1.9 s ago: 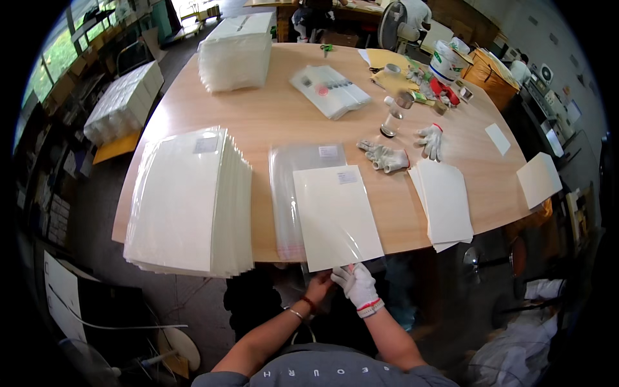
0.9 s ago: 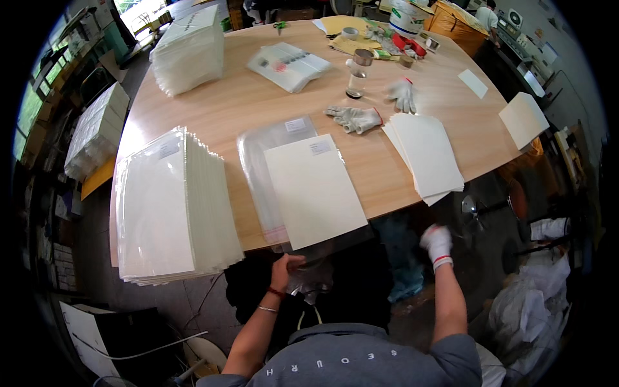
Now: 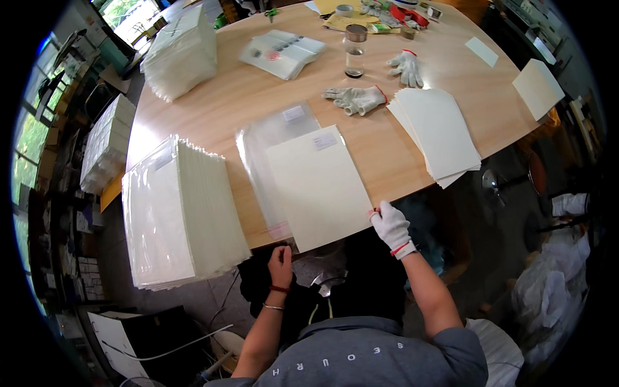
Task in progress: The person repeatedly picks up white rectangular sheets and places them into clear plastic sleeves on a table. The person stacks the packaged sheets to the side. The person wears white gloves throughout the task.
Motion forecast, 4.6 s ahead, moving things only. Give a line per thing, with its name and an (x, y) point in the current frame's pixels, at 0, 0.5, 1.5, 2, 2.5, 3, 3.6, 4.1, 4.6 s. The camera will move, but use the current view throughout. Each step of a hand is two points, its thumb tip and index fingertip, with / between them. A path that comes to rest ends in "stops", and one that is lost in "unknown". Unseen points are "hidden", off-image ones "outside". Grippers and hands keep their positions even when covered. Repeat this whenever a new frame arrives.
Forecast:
white rectangular sheet: (318, 188) (327, 188) (328, 194) (258, 198) (166, 207) (159, 210) stops
clear plastic sleeve: (318, 188) (327, 188) (328, 194) (258, 198) (166, 207) (159, 210) stops
white rectangular sheet: (442, 132) (442, 132) (442, 132) (442, 132) (442, 132) (444, 131) (448, 124) (358, 238) (356, 219)
clear plastic sleeve: (275, 163) (275, 163) (275, 163) (275, 163) (275, 163) (275, 163) (297, 161) (294, 162) (289, 164)
left hand: (288, 248)/(288, 249) (285, 252)/(292, 255) (287, 246)/(296, 249) (224, 274)/(225, 274) (150, 252)/(139, 232) (158, 266)/(138, 242) (292, 206)/(292, 195) (282, 194)/(283, 189) (285, 209)/(284, 207)
right hand: (373, 211)/(380, 211) (380, 211)/(385, 202) (381, 221)/(384, 209) (321, 239)/(314, 222) (197, 247)/(194, 240) (435, 181)/(439, 173) (472, 151)/(470, 155) (421, 248)/(413, 240) (403, 258)/(396, 251)

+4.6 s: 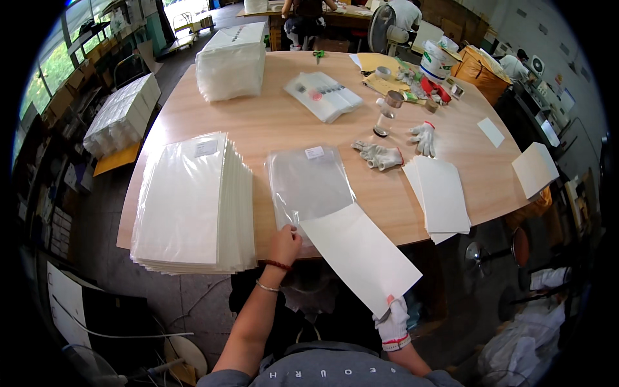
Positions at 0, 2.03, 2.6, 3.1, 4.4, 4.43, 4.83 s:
white rectangular sheet: (360, 254) (334, 220) (336, 219) (337, 230) (181, 197) stops
clear plastic sleeve: (310, 195) (334, 223) (336, 221) (337, 230) (181, 197) stops
left hand: (297, 233)/(295, 232) (299, 275)/(312, 282) (306, 279)/(305, 275) (289, 275)/(296, 279) (171, 238)/(159, 215) (170, 237)/(155, 212) (318, 222)/(315, 207)
right hand: (394, 294)/(388, 289) (464, 259)/(467, 259) (380, 260)/(380, 259) (379, 261)/(382, 254) (380, 230)/(380, 229) (399, 226)/(400, 225) (432, 231)/(439, 228)

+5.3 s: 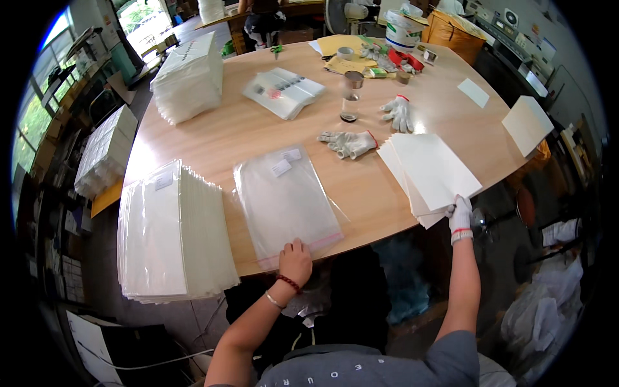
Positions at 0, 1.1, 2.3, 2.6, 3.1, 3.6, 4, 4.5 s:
white rectangular sheet: (435, 169) (352, 259) (310, 220) (304, 222) (308, 221) (310, 226) (314, 236) (148, 235)
clear plastic sleeve: (286, 203) (278, 205) (310, 225) (304, 225) (309, 225) (311, 226) (314, 237) (148, 235)
left hand: (306, 254)/(303, 251) (285, 252)/(286, 253) (293, 284)/(302, 281) (283, 280)/(295, 279) (275, 286)/(275, 274) (286, 276)/(279, 279) (290, 282)/(288, 279) (125, 283)/(116, 268)
right hand: (459, 194)/(457, 194) (401, 286)/(395, 275) (300, 287)/(303, 284) (354, 255)/(354, 256) (383, 262)/(384, 255) (360, 251)/(366, 252) (358, 268)/(355, 256) (182, 274)/(182, 266)

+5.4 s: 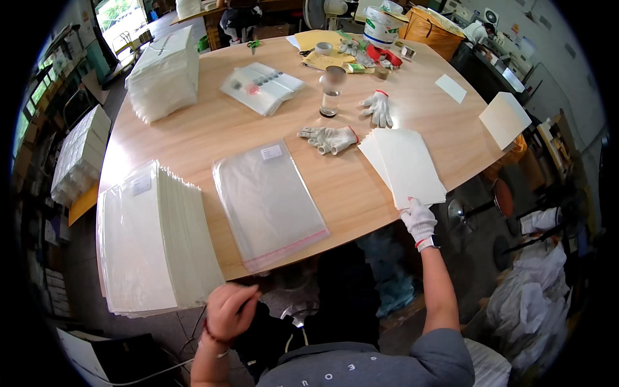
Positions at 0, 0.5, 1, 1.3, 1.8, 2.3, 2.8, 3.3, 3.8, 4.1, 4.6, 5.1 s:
white rectangular sheet: (409, 167) (409, 162) (335, 270) (325, 252) (331, 255) (297, 215) (297, 216) (297, 217) (299, 222) (297, 222) (187, 238) (136, 238)
clear plastic sleeve: (269, 202) (268, 200) (264, 203) (266, 200) (268, 202) (299, 217) (298, 219) (299, 221) (299, 222) (297, 222) (187, 238) (136, 238)
left hand: (249, 296)/(250, 288) (259, 238)/(257, 235) (253, 226)/(253, 223) (246, 228)/(243, 231) (291, 245)/(287, 237) (314, 272)/(313, 265) (282, 282)/(289, 279) (269, 283)/(276, 283) (279, 283)/(274, 282) (267, 276)/(268, 281) (156, 313)/(161, 314) (143, 281)/(129, 259)
right hand: (403, 209)/(410, 200) (439, 184)/(435, 194) (399, 267)/(390, 260) (379, 281)/(373, 280) (377, 288)/(373, 289) (332, 256)/(326, 254) (286, 288)/(286, 283) (408, 268)/(408, 266) (352, 250)/(355, 252) (348, 244)/(354, 243) (260, 274)/(249, 262) (202, 276)/(194, 271)

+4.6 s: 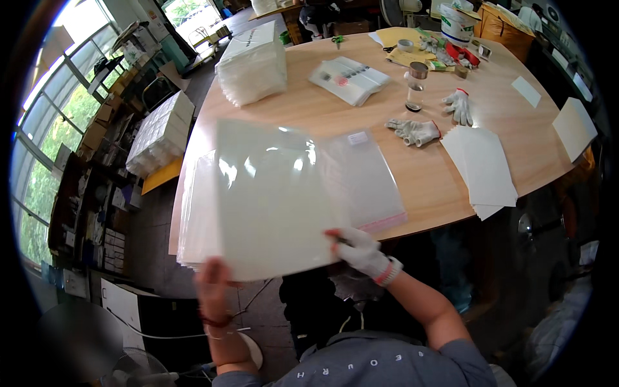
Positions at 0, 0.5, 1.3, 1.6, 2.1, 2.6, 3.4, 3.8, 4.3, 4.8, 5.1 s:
white rectangular sheet: (277, 201) (222, 200) stops
clear plastic sleeve: (277, 201) (222, 200) stops
white rectangular sheet: (485, 166) (485, 166) (488, 163) (501, 162) (398, 257) (401, 232) (397, 225) (389, 220) (376, 199) stops
clear plastic sleeve: (366, 182) (366, 182) (366, 182) (359, 179) (355, 179) (348, 179) (351, 181) (388, 214) (377, 203) stops
left hand: (228, 264)/(232, 266) (220, 238)/(210, 218) (340, 231)/(342, 217) (335, 215)/(335, 212) (330, 210)/(330, 206) (340, 218)/(336, 216) (357, 216)/(358, 211) (392, 267)/(393, 259) (359, 262)/(366, 261) (346, 263)/(360, 267) (337, 267)/(337, 261)
right hand: (337, 246)/(328, 233) (282, 239)/(275, 234) (500, 194)/(495, 201) (511, 189)/(509, 192) (447, 277)/(440, 276) (428, 280)/(424, 278) (424, 277)/(420, 277) (403, 269)/(401, 266) (386, 260)/(386, 260) (484, 228)/(481, 230) (463, 266)/(466, 263)

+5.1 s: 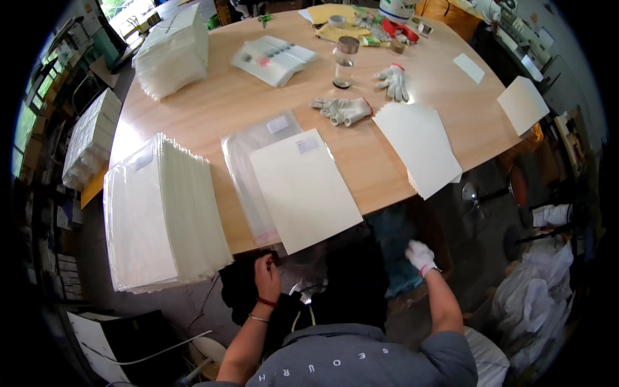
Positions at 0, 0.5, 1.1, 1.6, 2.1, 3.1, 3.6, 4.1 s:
white rectangular sheet: (305, 191) (305, 197) (306, 203) (315, 209) (138, 217) stops
clear plastic sleeve: (306, 193) (306, 197) (306, 203) (314, 210) (137, 218) stops
white rectangular sheet: (420, 147) (420, 147) (420, 147) (420, 147) (420, 147) (420, 147) (419, 142) (409, 162)
clear plastic sleeve: (259, 171) (259, 171) (259, 171) (259, 171) (259, 171) (259, 171) (259, 171) (273, 174)
left hand: (274, 263)/(274, 257) (286, 256)/(280, 257) (284, 267)/(286, 271) (283, 263)/(287, 265) (107, 283)/(110, 285) (209, 287)/(204, 276) (279, 226)/(280, 215) (273, 207)/(272, 208)
right hand: (410, 244)/(413, 241) (360, 224)/(367, 225) (359, 224)/(364, 217) (365, 236)/(364, 226) (194, 254)/(186, 245) (453, 186)/(446, 185) (457, 179)/(448, 177) (447, 194)/(444, 185)

